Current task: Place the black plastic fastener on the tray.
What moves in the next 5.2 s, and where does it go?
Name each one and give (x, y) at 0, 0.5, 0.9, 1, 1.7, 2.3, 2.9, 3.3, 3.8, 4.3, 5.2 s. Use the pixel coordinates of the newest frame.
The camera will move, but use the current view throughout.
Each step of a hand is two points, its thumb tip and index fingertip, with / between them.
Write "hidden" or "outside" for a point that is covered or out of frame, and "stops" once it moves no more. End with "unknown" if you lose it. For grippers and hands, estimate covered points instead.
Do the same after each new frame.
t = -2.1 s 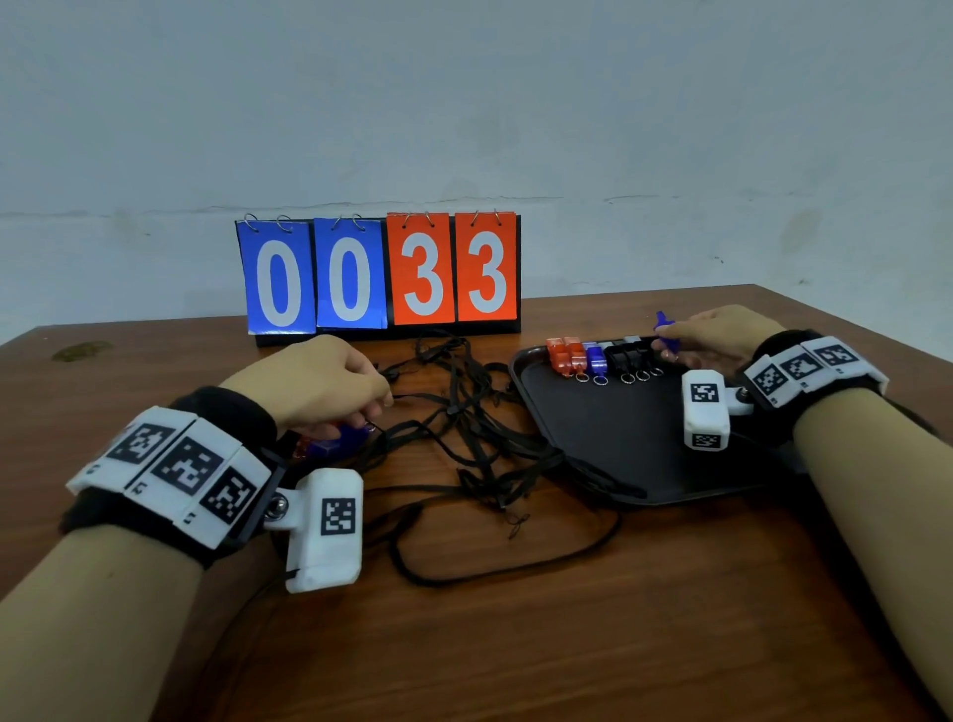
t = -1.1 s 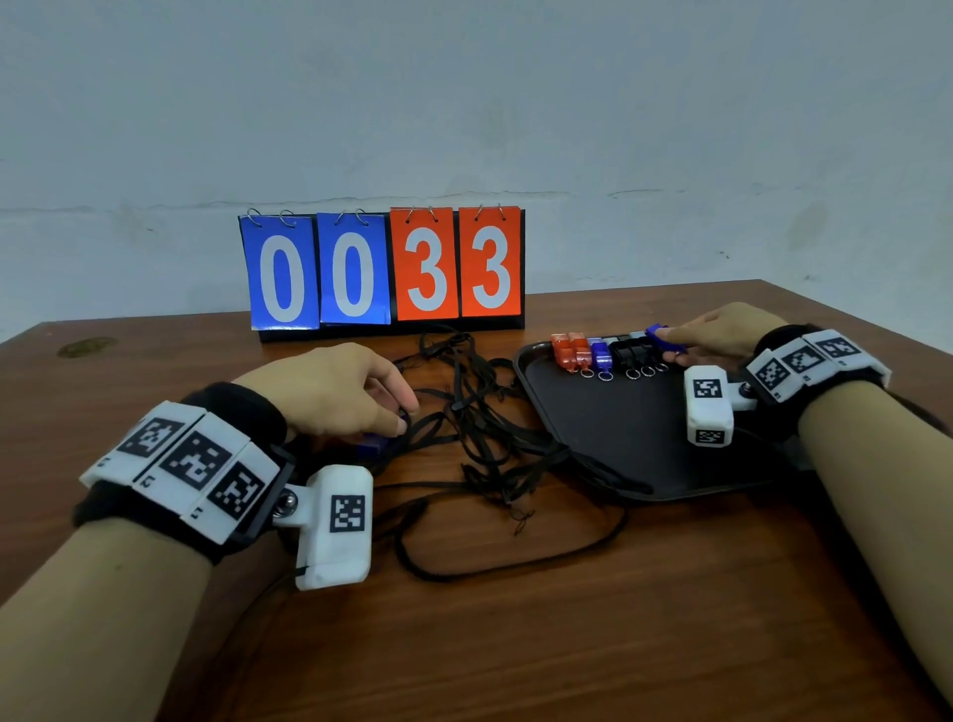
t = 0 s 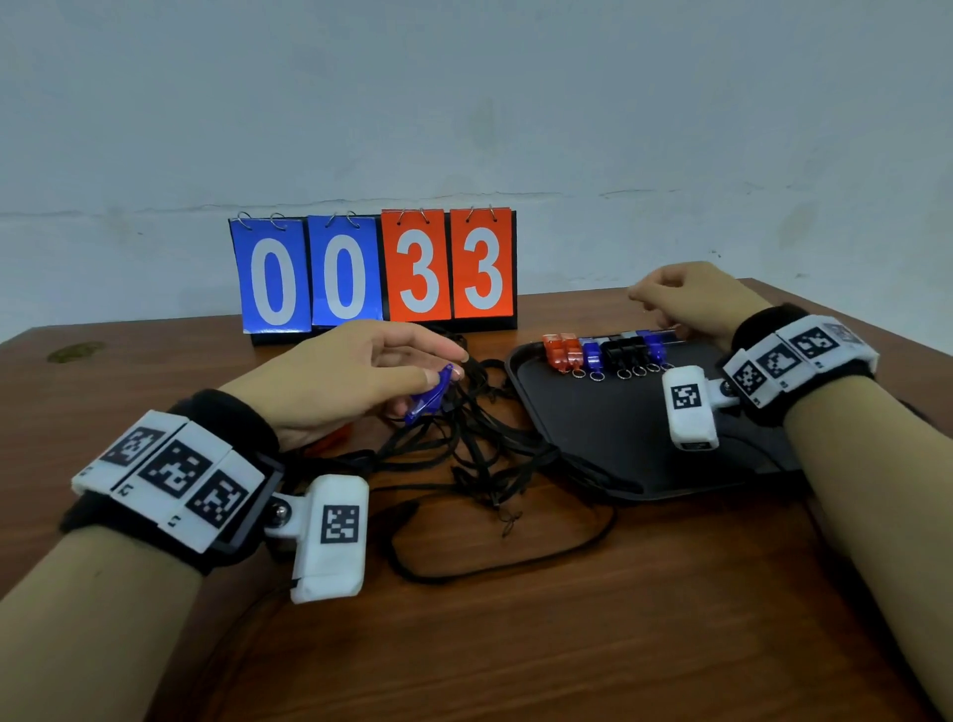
blue plastic whistle: (430, 396) (444, 361) (477, 346) (481, 344) (486, 374) (514, 338) (631, 278) (656, 303) (656, 328) (661, 332) (664, 345)
red plastic whistle: (328, 439) (328, 439) (328, 439) (328, 439) (328, 439) (328, 439) (328, 439) (328, 439) (328, 439) (360, 445) (400, 406)
left hand: (434, 376)/(464, 355) (447, 348)/(460, 307) (477, 328)/(473, 272) (478, 327)/(470, 266) (488, 344)/(480, 289) (405, 328)/(418, 337) (357, 379)/(383, 389) (345, 401)/(381, 405) (385, 440)/(391, 427) (396, 441)/(402, 419) (431, 374)/(431, 361)
right hand: (630, 289)/(635, 305) (570, 249)/(560, 261) (527, 289)/(505, 294) (519, 308)/(494, 305) (504, 341)/(492, 344) (536, 318)/(522, 318) (651, 268)/(640, 264) (667, 297)/(667, 294) (669, 323)/(665, 320) (662, 344)/(667, 351) (653, 302)/(663, 317)

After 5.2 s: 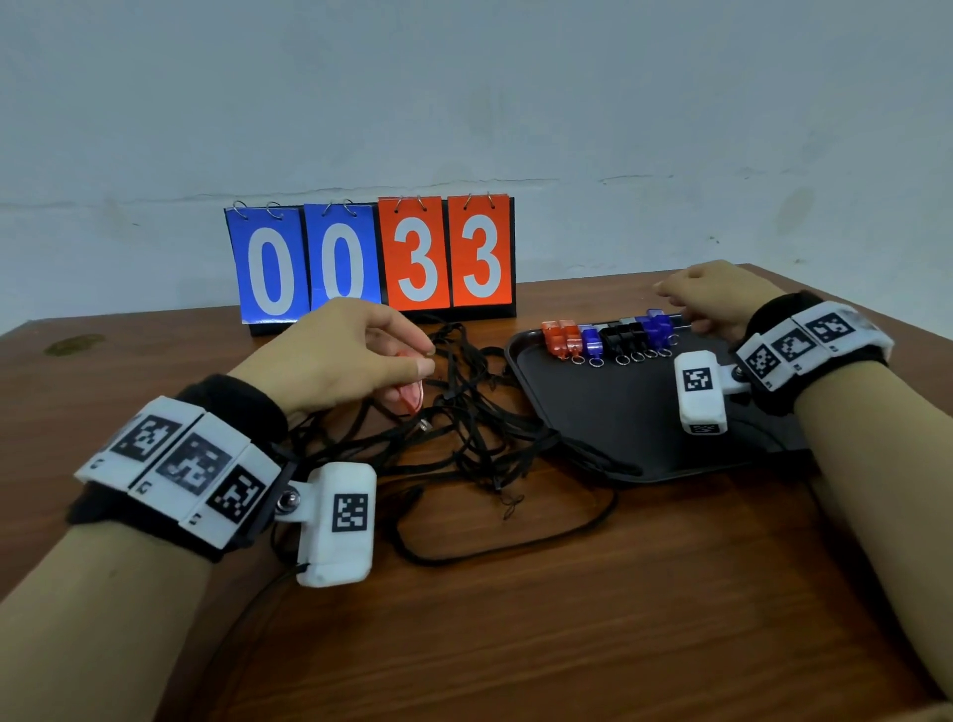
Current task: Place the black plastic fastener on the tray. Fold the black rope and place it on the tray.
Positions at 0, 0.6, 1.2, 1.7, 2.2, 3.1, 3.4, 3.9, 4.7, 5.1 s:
red plastic whistle: (407, 390) (452, 355) (472, 334) (482, 321) (504, 298) (662, 286) (675, 308) (678, 318) (680, 325) hidden
left hand: (434, 361)/(434, 348) (443, 332)/(454, 312) (456, 326)/(453, 292) (460, 316)/(454, 291) (404, 270)/(409, 256) (375, 329)/(391, 330) (379, 336)/(402, 337) (388, 340)/(410, 342) (457, 379)/(471, 384) (488, 456)/(519, 431)
right hand: (653, 287)/(663, 303) (602, 275)/(594, 288) (526, 283)/(514, 304) (499, 310)/(488, 320) (516, 291)/(513, 307) (653, 276)/(657, 304) (674, 309)/(692, 334) (674, 320)/(692, 338) (637, 282)/(662, 304) (533, 299)/(526, 329)

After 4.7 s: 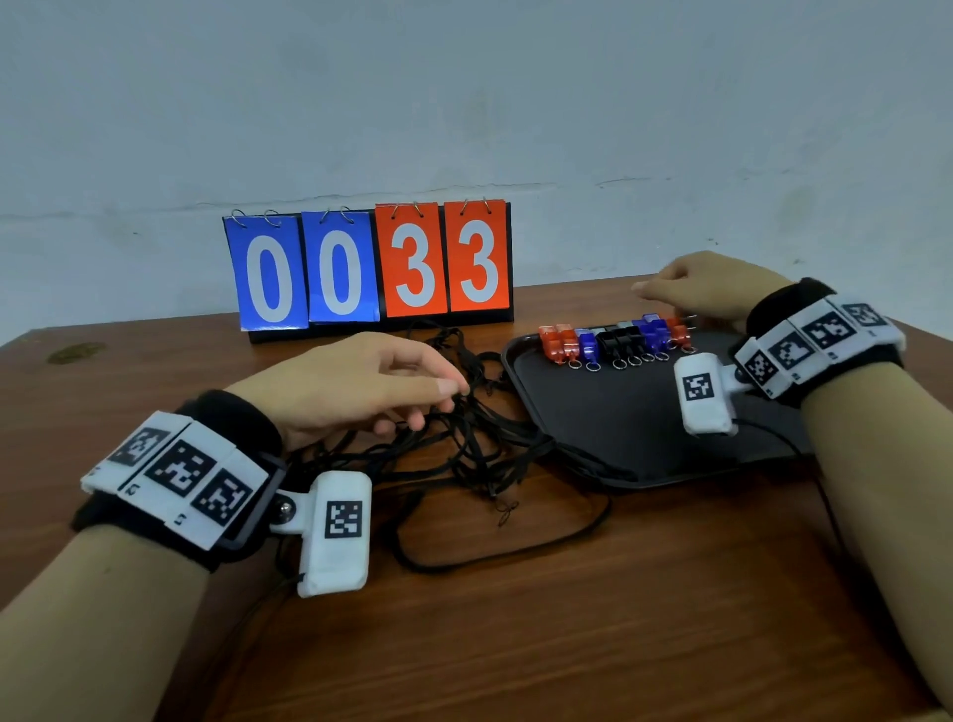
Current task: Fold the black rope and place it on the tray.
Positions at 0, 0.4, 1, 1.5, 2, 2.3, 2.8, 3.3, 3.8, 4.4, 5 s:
black rope: hidden (498, 448) (485, 425) (470, 355) (467, 287) (461, 285) (434, 268) (498, 299) (476, 301) (403, 277) (395, 284)
left hand: (452, 386)/(466, 391) (482, 464)/(513, 437) (481, 435)/(464, 455) (451, 351)/(450, 368) (416, 286)/(411, 330) (388, 273)/(384, 309) (334, 288)/(358, 294) (488, 349)/(504, 346) (430, 295)/(447, 322) (271, 279)/(282, 263) (259, 281)/(268, 262)
right hand: (633, 286)/(659, 308) (526, 306)/(521, 335) (498, 349)/(487, 377) (498, 367)/(482, 401) (529, 261)/(534, 295) (537, 254)/(543, 294) (536, 268)/(534, 295) (518, 301)/(509, 317) (523, 276)/(519, 298) (523, 275)/(523, 304) (514, 293)/(505, 317)

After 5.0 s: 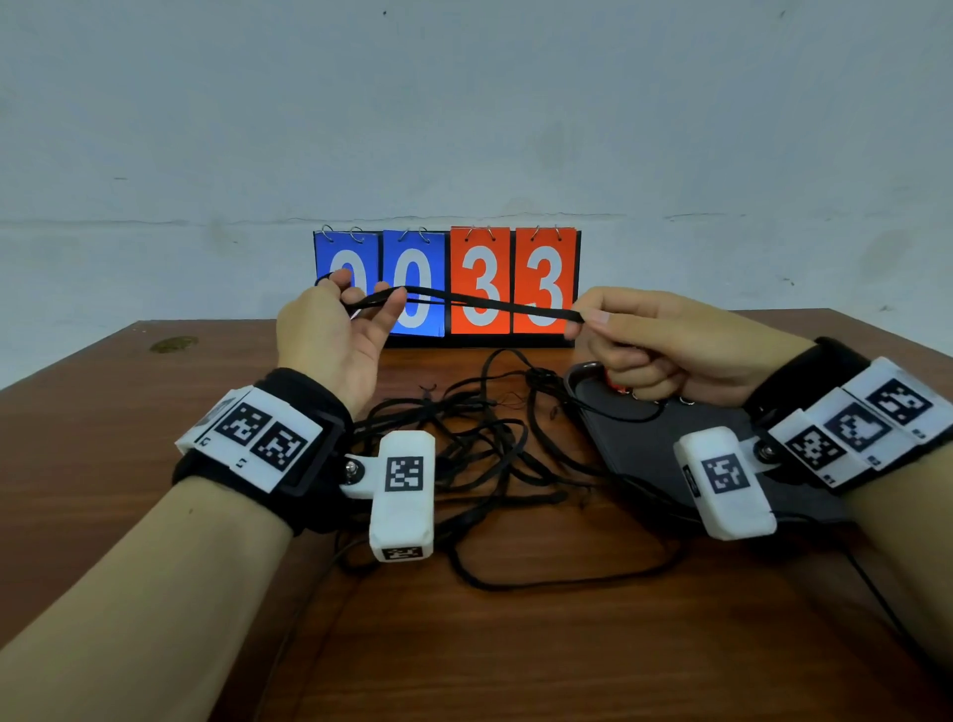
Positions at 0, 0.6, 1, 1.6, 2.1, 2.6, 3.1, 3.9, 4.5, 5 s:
black rope: (469, 301) (466, 322) (478, 304) (530, 367) (551, 289) (571, 304) (566, 302) (573, 297) (559, 299) (562, 300)
left hand: (344, 290)/(355, 273) (342, 281)/(358, 265) (345, 273)/(353, 269) (381, 294)/(378, 277) (501, 314)/(526, 307) (527, 336)/(548, 336) (519, 336)/(533, 340) (499, 315)/(516, 328) (480, 297)/(497, 297) (464, 301)/(467, 285)
right hand: (587, 317)/(574, 341) (581, 321)/(565, 351) (619, 286)/(580, 286) (614, 296)/(583, 302) (573, 324)/(560, 346) (580, 312)/(548, 318) (583, 326)/(537, 315) (640, 255)/(627, 269) (626, 281)/(618, 295) (642, 278)/(637, 297)

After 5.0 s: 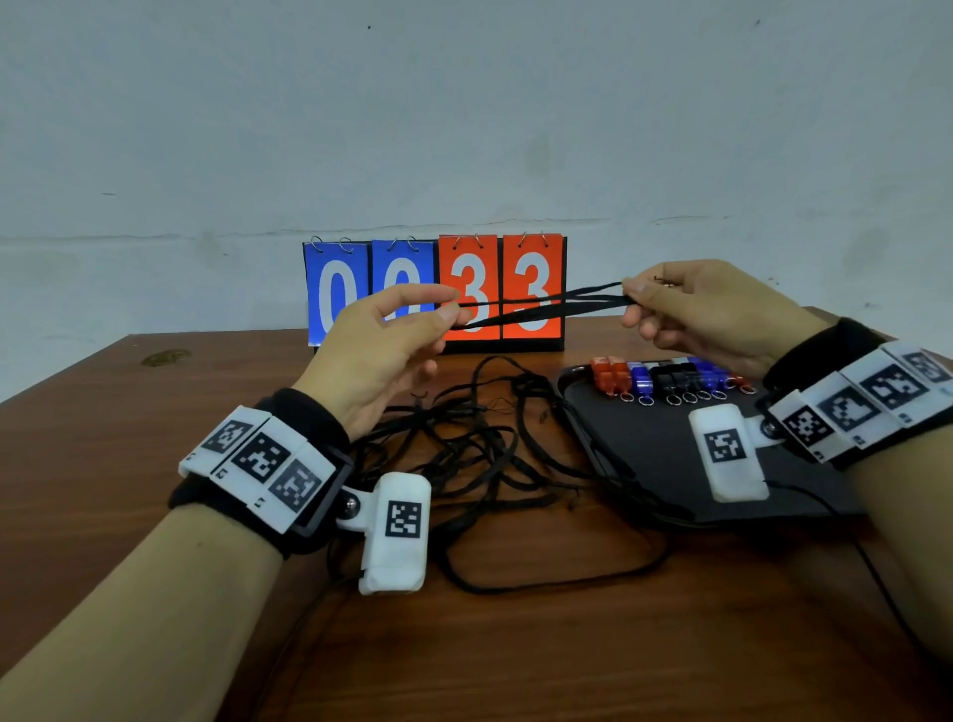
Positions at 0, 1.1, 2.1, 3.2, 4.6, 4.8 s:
black rope: (542, 308) (662, 381) (680, 411) stops
black rope: (588, 454) (588, 454) (588, 454) (588, 454) (548, 422) (545, 435)
left hand: (452, 309)/(455, 293) (542, 440)/(561, 423) (575, 519)/(582, 477) (543, 418)/(573, 440) (528, 363)/(555, 363) (534, 372)/(574, 370)
right hand: (626, 282)/(622, 301) (697, 342)/(701, 355) (736, 359)/(788, 381) (599, 433)/(616, 477) (581, 417)/(519, 359) (573, 431)/(516, 408)

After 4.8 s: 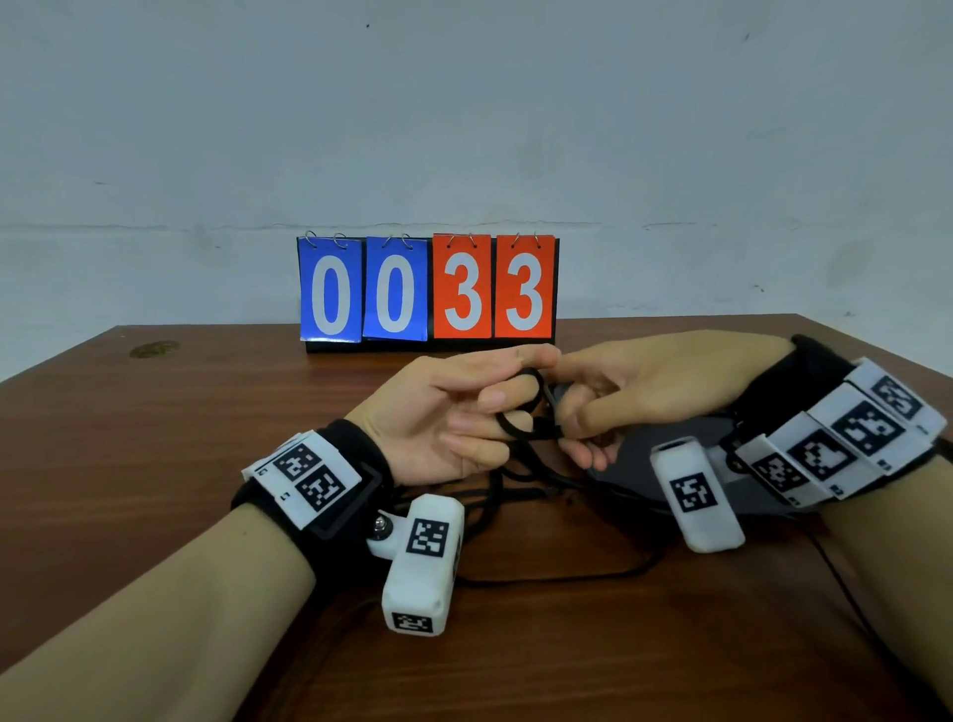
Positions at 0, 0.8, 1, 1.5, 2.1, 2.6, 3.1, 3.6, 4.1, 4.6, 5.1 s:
black rope: (533, 427) (549, 348) (558, 363) (573, 364) (559, 417) (550, 403) (546, 325) (563, 342) (596, 370) (657, 416) (679, 432)
left hand: (524, 367)/(563, 366) (471, 324)/(497, 309) (490, 330)/(525, 325) (481, 318)/(510, 308) (518, 359)/(543, 328) (495, 344)/(522, 324) (448, 306)/(466, 295) (465, 327)/(482, 318) (498, 356)/(522, 366) (515, 375)/(526, 383) (517, 396)/(536, 417)
right hand: (560, 426)/(506, 402) (603, 364)/(613, 396) (620, 371)/(613, 405) (651, 381)/(653, 428) (638, 407)/(622, 439) (615, 396)/(606, 433) (645, 334)/(642, 366) (652, 341)/(655, 360) (688, 363)/(689, 376) (726, 390)/(760, 415) (731, 391)/(757, 399)

